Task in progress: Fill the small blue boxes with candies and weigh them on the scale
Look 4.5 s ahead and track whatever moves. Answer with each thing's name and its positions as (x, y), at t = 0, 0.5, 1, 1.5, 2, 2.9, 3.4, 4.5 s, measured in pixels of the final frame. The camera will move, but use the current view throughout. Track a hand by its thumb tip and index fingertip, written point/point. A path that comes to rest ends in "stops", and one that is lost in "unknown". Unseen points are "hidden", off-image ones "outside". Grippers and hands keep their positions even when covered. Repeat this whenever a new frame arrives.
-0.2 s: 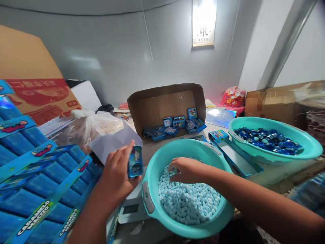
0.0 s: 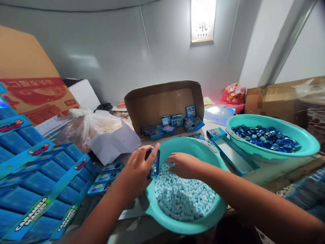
small blue candy box: (153, 163) (154, 163) (155, 163) (140, 157) (131, 173) (132, 175) stops
left hand: (145, 172)/(162, 146) (145, 168)/(160, 148) (147, 169)/(159, 147) (148, 166)/(134, 140) (138, 174)/(129, 155) (95, 170)/(100, 163) (126, 164)/(125, 159) (88, 177)/(94, 170)
right hand: (170, 169)/(168, 167) (171, 162)/(171, 162) (171, 162)/(172, 163) (171, 165)/(172, 164) (182, 203)/(172, 191) (180, 183)/(179, 187) (176, 181)/(175, 183) (131, 171)/(120, 173)

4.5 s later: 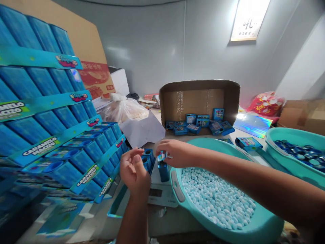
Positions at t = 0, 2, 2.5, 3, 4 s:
small blue candy box: (163, 167) hidden (132, 178) stops
right hand: (168, 159)/(158, 159) (189, 127)/(182, 124) (188, 137)/(181, 130) unknown

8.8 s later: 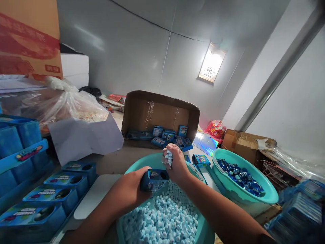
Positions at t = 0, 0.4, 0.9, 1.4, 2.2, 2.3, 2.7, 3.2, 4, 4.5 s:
small blue candy box: (155, 180) (154, 181) (154, 179) (154, 179) (155, 179) (156, 179) (155, 177) (154, 174) (152, 173) (148, 170)
handful of pale blue candies: (168, 157) (167, 161) (167, 163) (166, 166) (167, 164) (168, 165) (166, 166) (168, 162) hidden hidden
left hand: (149, 192)/(151, 184) (148, 192)/(150, 185) (150, 189)/(149, 184) (149, 191)/(151, 181) (153, 190)/(152, 182) (153, 189)/(153, 181) (152, 188)/(154, 178) (151, 185)/(152, 171) (153, 180)/(151, 171) (149, 179)/(147, 168)
right hand: (167, 146)/(169, 150) (166, 149)/(168, 153) (166, 151)/(168, 155) (167, 152)/(169, 156) (170, 150)/(169, 157) (170, 151)/(168, 157) (170, 152)/(164, 157) (173, 149)/(154, 155) (166, 159)/(149, 153) (159, 157)/(157, 164)

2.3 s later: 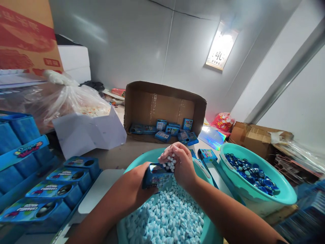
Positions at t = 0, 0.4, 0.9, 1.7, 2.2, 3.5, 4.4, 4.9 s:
small blue candy box: (158, 176) (157, 174) (156, 171) (153, 169) (150, 166) (147, 161) (148, 162) (145, 162)
left hand: (155, 187)/(155, 178) (154, 185)/(156, 175) (153, 181)/(154, 167) (155, 177)/(153, 167) (151, 175)/(148, 164) (147, 169)/(141, 160) (147, 173)/(140, 161) (146, 170)/(138, 160)
right hand: (173, 147)/(170, 154) (173, 148)/(166, 153) (176, 145)/(155, 152) (168, 156)/(149, 149) (161, 153)/(160, 160) (147, 188)/(144, 193) unknown

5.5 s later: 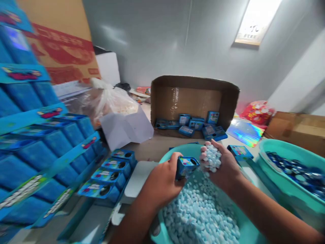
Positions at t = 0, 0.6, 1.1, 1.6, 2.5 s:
small blue candy box: (187, 167) (190, 175) (190, 174) (188, 174) (178, 181)
left hand: (182, 179)/(182, 160) (186, 183)/(186, 165) (188, 181)/(186, 167) (188, 182)/(186, 168) (181, 184)/(182, 172)
right hand: (209, 144)/(209, 145) (210, 140)/(208, 146) (212, 139)/(208, 152) (209, 141)/(206, 157) (187, 161)/(185, 169)

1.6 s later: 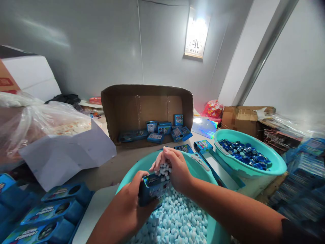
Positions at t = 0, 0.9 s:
small blue candy box: (154, 188) (145, 198)
left hand: (154, 196)/(151, 182) (148, 202)/(149, 187)
right hand: (164, 149)/(164, 165) (145, 176)/(143, 186)

